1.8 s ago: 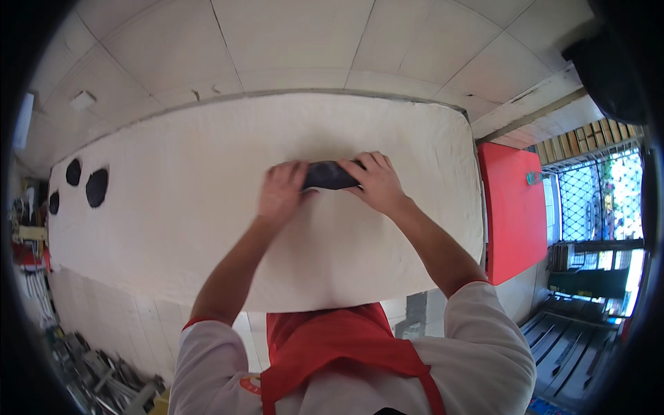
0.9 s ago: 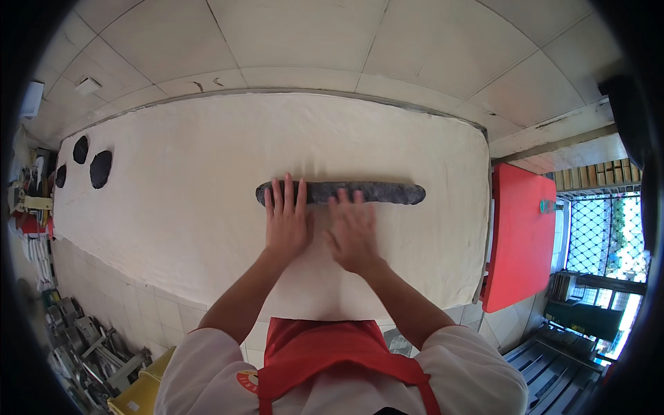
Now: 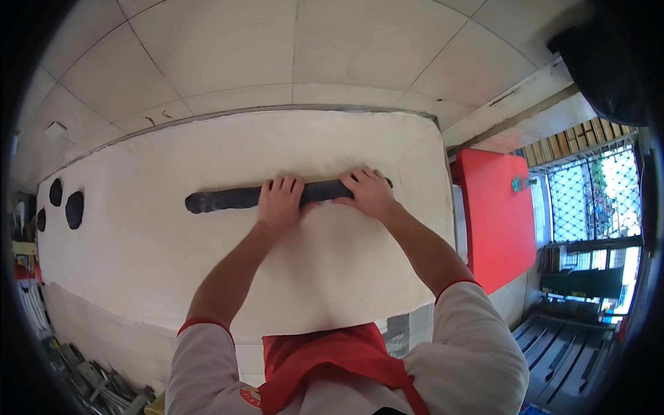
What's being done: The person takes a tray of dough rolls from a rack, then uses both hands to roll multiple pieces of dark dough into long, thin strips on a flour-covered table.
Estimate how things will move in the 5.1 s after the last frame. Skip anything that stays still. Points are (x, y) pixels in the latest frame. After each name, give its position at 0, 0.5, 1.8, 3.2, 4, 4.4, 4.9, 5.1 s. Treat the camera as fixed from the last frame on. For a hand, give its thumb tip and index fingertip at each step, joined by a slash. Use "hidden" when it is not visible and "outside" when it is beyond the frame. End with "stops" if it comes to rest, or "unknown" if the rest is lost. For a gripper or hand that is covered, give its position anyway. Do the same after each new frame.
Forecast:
dark dough piece: (293, 194) (317, 174) (285, 179) (294, 155) (331, 147) (333, 144) stops
left hand: (311, 206)/(300, 181) (356, 163)/(347, 135) (257, 194)/(245, 164) (268, 154)/(261, 134) (390, 150)/(390, 126) (396, 144)/(386, 123) (407, 144)/(402, 125) (397, 145)/(389, 126)
right hand: (337, 200)/(343, 177) (368, 157)/(373, 135) (256, 206)/(258, 176) (329, 165)/(340, 143) (395, 148)/(400, 130) (425, 142)/(425, 125) (427, 146)/(427, 123) (415, 154)/(427, 126)

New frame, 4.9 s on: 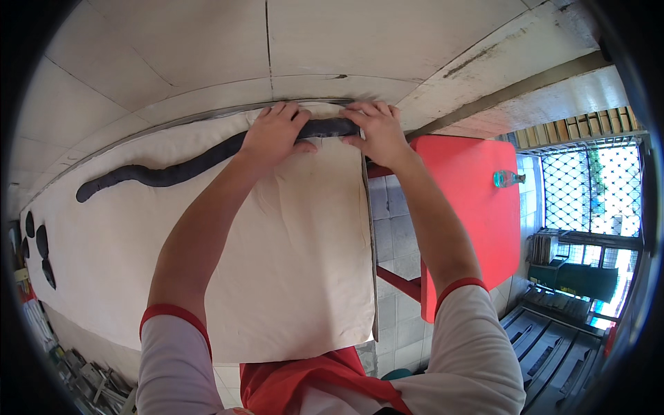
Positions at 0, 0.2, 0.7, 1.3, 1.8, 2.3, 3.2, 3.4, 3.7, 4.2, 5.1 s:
dark dough piece: (210, 159) (202, 164) (195, 164) (185, 154) (185, 148) (173, 151) (163, 153) (159, 157) (152, 158) (146, 161) (126, 168)
left hand: (312, 145)/(304, 118) (296, 148)/(285, 121) (246, 153)/(229, 133) (208, 161)/(193, 139) (180, 171)/(166, 146) (163, 171)/(151, 150) (138, 177)/(128, 156) (130, 179)/(120, 158) (123, 179)/(114, 160) (112, 183)/(104, 165) (98, 188)/(92, 168)
right hand: (346, 143)/(346, 109) (320, 160)/(340, 116) (287, 164)/(310, 117) (239, 169)/(264, 124) (208, 177)/(228, 132) (180, 180)/(193, 136) (164, 170)/(163, 134) (145, 187)/(152, 146) (132, 187)/(139, 148) (118, 193)/(123, 155) (98, 199)/(102, 163)

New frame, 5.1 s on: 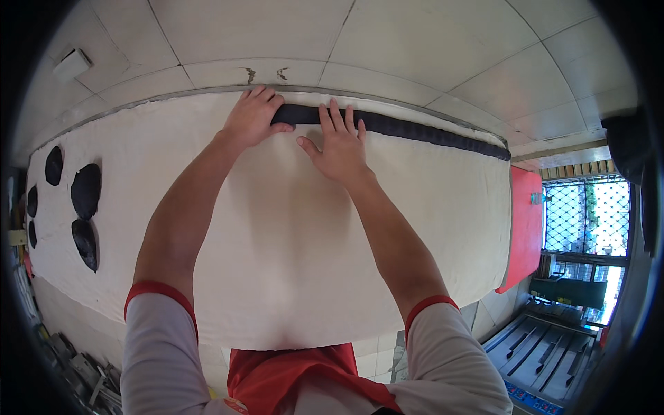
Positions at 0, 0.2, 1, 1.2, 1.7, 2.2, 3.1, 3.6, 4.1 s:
dark dough piece: (403, 129) (396, 127) (411, 130) (411, 131) (398, 128) (386, 126) (400, 127) (413, 129) (411, 134)
left hand: (288, 131)/(280, 104) (278, 130)/(272, 106) (312, 135)/(304, 104) (320, 131)/(314, 104) (293, 133)/(289, 105) (264, 132)/(260, 109) (243, 230)/(228, 198) (328, 267)/(310, 241) (402, 280)/(397, 257)
right hand: (298, 144)/(323, 105) (283, 145)/(308, 105) (356, 135)/(360, 108) (351, 135)/(351, 110) (312, 130)/(313, 105) (279, 127)/(280, 106) (334, 137)/(358, 111) (437, 140)/(447, 127) (498, 155)/(504, 151)

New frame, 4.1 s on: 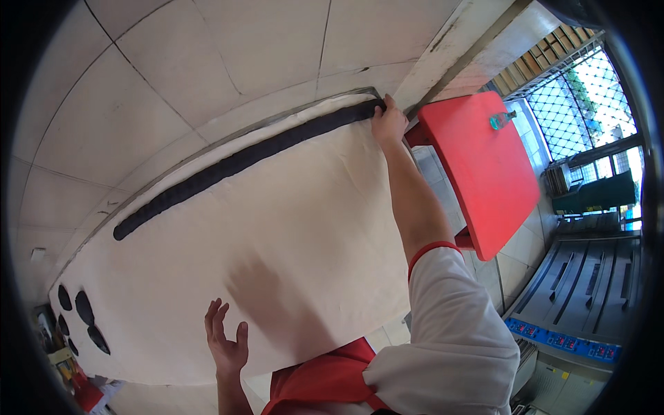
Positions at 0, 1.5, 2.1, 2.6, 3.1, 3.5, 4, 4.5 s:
dark dough piece: (259, 151) (174, 192) stops
dark dough piece: (84, 308) (84, 308) (84, 308) (82, 299) (75, 291) (99, 308) (94, 280) (99, 300)
left hand: (245, 324)/(227, 306) (155, 383)/(136, 377) (117, 343)/(97, 334) (92, 342)/(88, 334) (92, 354)/(85, 345) (100, 354)/(91, 343) (95, 335)/(83, 324) (107, 309)/(99, 291)
right hand: (377, 106)/(388, 94) (160, 340)/(146, 325) (103, 322)/(85, 308) (84, 304)/(81, 286) (81, 300)/(78, 281) (108, 315)/(97, 295) (90, 276)/(89, 256) (113, 303)/(101, 290)

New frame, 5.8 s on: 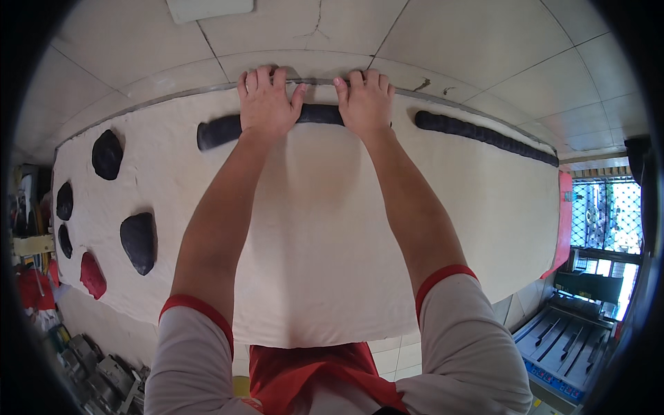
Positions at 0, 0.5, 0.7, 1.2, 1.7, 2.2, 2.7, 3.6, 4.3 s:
dark dough piece: (299, 114) (279, 160) (281, 110) (256, 161) (263, 155) (290, 105) (316, 100) (322, 106) (331, 106)
left hand: (305, 97)/(288, 72) (248, 163)/(236, 128) (240, 94)/(229, 74) (220, 172)/(211, 138) (216, 177)/(205, 141) (298, 103)/(291, 77) (295, 114)/(279, 90) (400, 130)/(400, 106) (368, 127)/(356, 98)
right hand: (335, 94)/(349, 76) (268, 189)/(279, 149) (286, 97)/(301, 77) (229, 181)/(235, 146) (248, 184)/(253, 147) (359, 101)/(370, 82) (388, 123)/(389, 100) (414, 131)/(415, 111) (389, 135)/(405, 104)

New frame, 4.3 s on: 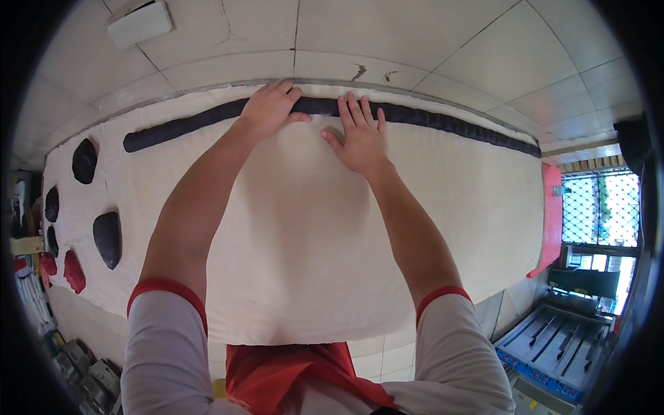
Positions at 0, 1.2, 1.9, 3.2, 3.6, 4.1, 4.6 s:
dark dough piece: (265, 105) (230, 107) (209, 109) (186, 113) (172, 116) (157, 120) (155, 121)
left hand: (308, 123)/(296, 95) (226, 127)/(215, 100) (191, 133)/(187, 102) (145, 136)/(143, 114) (141, 137)/(141, 118) (135, 139)/(136, 119) (90, 222)/(81, 205)
right hand: (328, 129)/(344, 95) (235, 139)/(267, 95) (191, 142)/(216, 99) (181, 128)/(183, 106) (162, 132)/(163, 109) (137, 148)/(146, 112) (133, 137)/(137, 109)

